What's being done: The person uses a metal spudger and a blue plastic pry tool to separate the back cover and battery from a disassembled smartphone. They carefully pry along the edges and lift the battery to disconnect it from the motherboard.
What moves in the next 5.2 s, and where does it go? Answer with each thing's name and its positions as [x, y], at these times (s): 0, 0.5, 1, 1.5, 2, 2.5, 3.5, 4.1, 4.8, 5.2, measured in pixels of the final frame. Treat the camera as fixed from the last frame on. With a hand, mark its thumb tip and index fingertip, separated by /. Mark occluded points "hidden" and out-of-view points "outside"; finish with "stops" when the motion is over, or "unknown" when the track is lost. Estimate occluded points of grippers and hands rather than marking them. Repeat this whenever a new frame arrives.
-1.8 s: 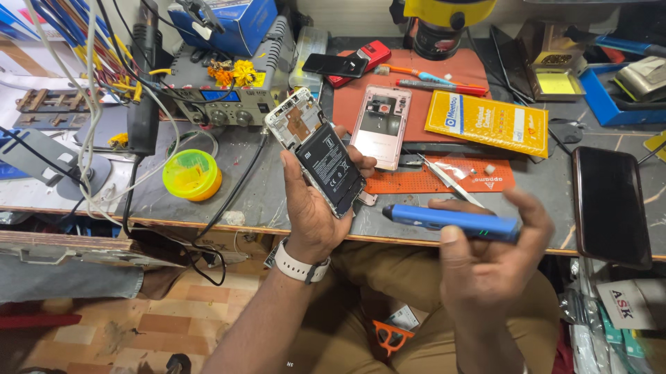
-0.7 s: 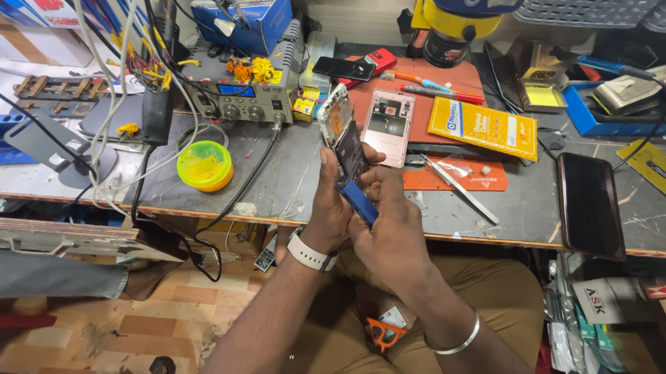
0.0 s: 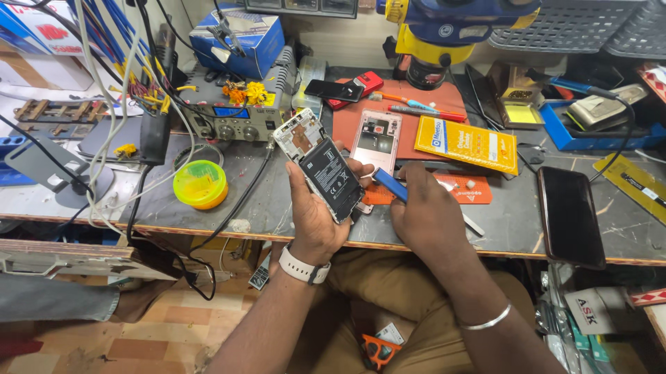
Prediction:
opened white smartphone with black battery: [319, 166] [337, 169] [336, 169] [334, 165] [331, 163] [320, 166] [333, 165] [319, 162] [321, 164] [326, 163]
blue pen-shaped screwdriver tool: [391, 185] [399, 185] [393, 211] [363, 211] [357, 212] [387, 186] [391, 179] [433, 179] [412, 195] [377, 187]
small black loudspeaker cover: [350, 206] [356, 218] [355, 218] [354, 215] [352, 212] [351, 208] [357, 211] [388, 206] [480, 193] [480, 193]
left hand: [284, 166]/[340, 144] [301, 164]/[362, 151] [296, 162]/[360, 149] [295, 161]/[354, 149] [292, 159]/[353, 150] [281, 172]/[339, 145] [296, 177]/[351, 146] [281, 167]/[335, 142] [280, 161]/[337, 144] [290, 162]/[344, 147]
right hand: [401, 199]/[407, 176] [373, 206]/[391, 171] [377, 231]/[386, 205] [368, 219]/[370, 200] [369, 225]/[374, 205] [360, 209]/[372, 189] [361, 201]/[381, 173] [406, 193]/[414, 179] [400, 199]/[410, 194] [360, 202]/[374, 203]

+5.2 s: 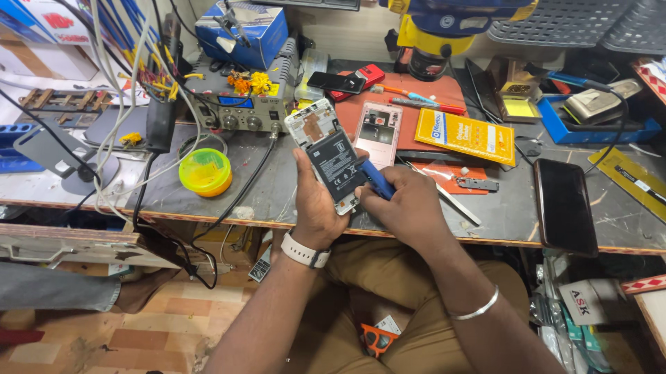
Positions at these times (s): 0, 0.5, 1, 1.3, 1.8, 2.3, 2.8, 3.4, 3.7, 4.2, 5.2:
blue pen-shaped screwdriver tool: [377, 179] [378, 177] [399, 174] [393, 183] [396, 186] [450, 216] [443, 223] [426, 230] [428, 217] [425, 207] [424, 189]
left hand: [292, 152]/[345, 139] [305, 162]/[352, 142] [293, 155]/[344, 139] [285, 148]/[342, 137] [299, 147]/[349, 136] [281, 148]/[334, 138] [278, 148]/[331, 139] [289, 148]/[338, 141] [294, 147]/[338, 141] [295, 148]/[339, 141] [302, 151]/[355, 141]
right hand: [360, 193]/[374, 195] [358, 200]/[362, 202] [372, 196]/[381, 184] [374, 196]/[377, 183] [384, 183]/[391, 179] [419, 210]/[436, 202] [399, 229]/[421, 220] [382, 227]/[394, 212] [386, 214]/[394, 197] [386, 204]/[390, 184] [396, 197]/[396, 203]

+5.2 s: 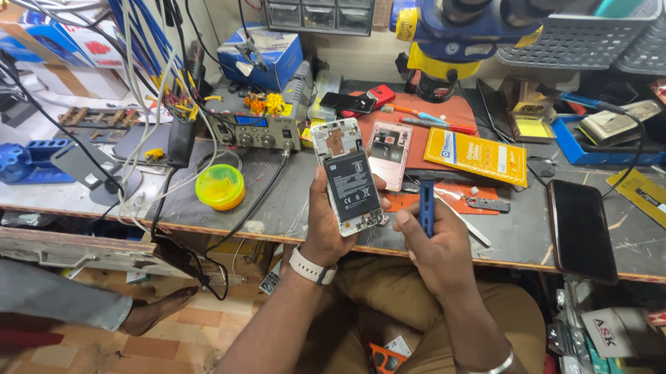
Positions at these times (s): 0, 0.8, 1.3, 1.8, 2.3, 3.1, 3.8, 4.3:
opened white smartphone with black battery: [348, 177] [351, 182] [349, 181] [346, 178] [350, 179] [351, 178] [349, 179] [362, 189]
blue pen-shaped screwdriver tool: [427, 209] [469, 217] [520, 204] [513, 190] [480, 190] [483, 195] stops
metal tweezers (spudger): [464, 222] [464, 222] [464, 222] [464, 222] [464, 222] [440, 202] [493, 188] [468, 183]
left hand: [313, 168]/[366, 159] [320, 173]/[373, 162] [318, 170]/[371, 162] [313, 168]/[369, 159] [320, 167]/[374, 160] [318, 168]/[374, 160] [317, 169]/[372, 161] [356, 186]/[383, 172]
right hand: [405, 214]/[406, 221] [449, 223]/[429, 223] [521, 184]/[485, 199] [494, 200]/[522, 197] [477, 203]/[491, 189] [450, 216]/[460, 212] [511, 181]/[476, 166] [474, 177]/[450, 161]

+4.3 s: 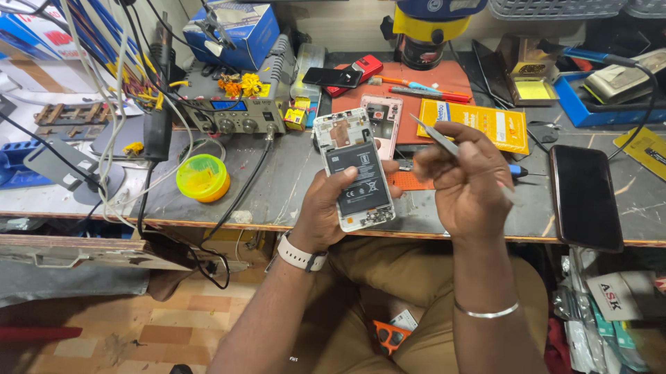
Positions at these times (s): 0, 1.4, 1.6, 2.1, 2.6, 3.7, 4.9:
opened white smartphone with black battery: [354, 169] [365, 197] [365, 197] [364, 199] [365, 202] [365, 202] [334, 172]
metal tweezers (spudger): [462, 157] [446, 204] [446, 205] [446, 211] [473, 197] [463, 209] [444, 220]
left hand: [347, 167]/[375, 150] [345, 176]/[388, 186] [344, 176]/[388, 187] [344, 177]/[387, 188] [344, 184]/[384, 196] [343, 181]/[384, 196] [332, 165]/[344, 147]
right hand: [470, 150]/[445, 134] [416, 198]/[419, 179] [414, 198]/[416, 180] [415, 202]/[419, 181] [447, 196]/[432, 181] [423, 214]/[418, 201] [407, 216]/[407, 205]

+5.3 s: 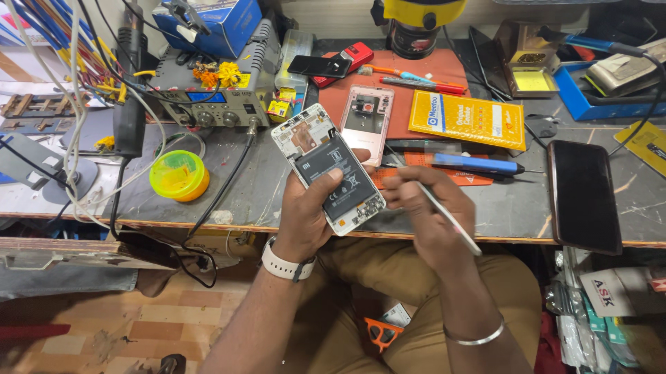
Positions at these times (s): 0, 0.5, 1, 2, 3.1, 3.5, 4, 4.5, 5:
opened white smartphone with black battery: [329, 169] [345, 168] [341, 164] [312, 163] [299, 157] [297, 157] [293, 156] [291, 155] [302, 160]
metal tweezers (spudger): [435, 204] [434, 208] [442, 199] [401, 233] [381, 235] [380, 230] [377, 225] [375, 229] [367, 237]
left hand: [338, 174]/[352, 149] [363, 178]/[379, 159] [355, 181]/[365, 155] [278, 151]/[327, 120] [270, 158]/[323, 132] [269, 156]/[320, 131] [264, 155]/[317, 132] [266, 158]/[314, 133] [285, 170]/[327, 139]
right hand: [402, 193]/[402, 176] [386, 203]/[401, 191] [410, 190]/[420, 174] [405, 244]/[410, 228] [386, 246]/[395, 241] [386, 240]/[392, 232] [382, 233]/[392, 232] [376, 237]/[384, 233] [366, 249]/[374, 246]

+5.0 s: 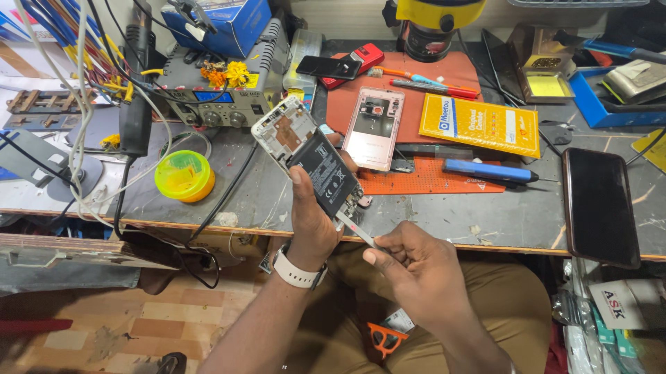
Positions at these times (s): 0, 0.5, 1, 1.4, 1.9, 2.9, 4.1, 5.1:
opened white smartphone with black battery: [308, 162] [332, 171] [340, 165] [339, 163] [340, 163] [339, 161] [333, 159] [340, 164]
metal tweezers (spudger): [371, 241] [363, 250] [356, 239] [346, 239] [346, 238] [350, 226] [344, 233] [355, 231]
left hand: [291, 172]/[334, 141] [305, 186]/[363, 153] [308, 168]/[373, 155] [301, 158]/[372, 154] [299, 156]/[373, 155] [308, 158]/[364, 154] [301, 164]/[363, 153] [310, 158]/[367, 154]
right hand: [371, 254]/[378, 250] [365, 254]/[358, 262] [359, 245]/[352, 253] [357, 240]/[347, 255] [358, 240]/[347, 255] [354, 232]/[345, 245] [348, 242]/[337, 258] [364, 238]/[356, 255]

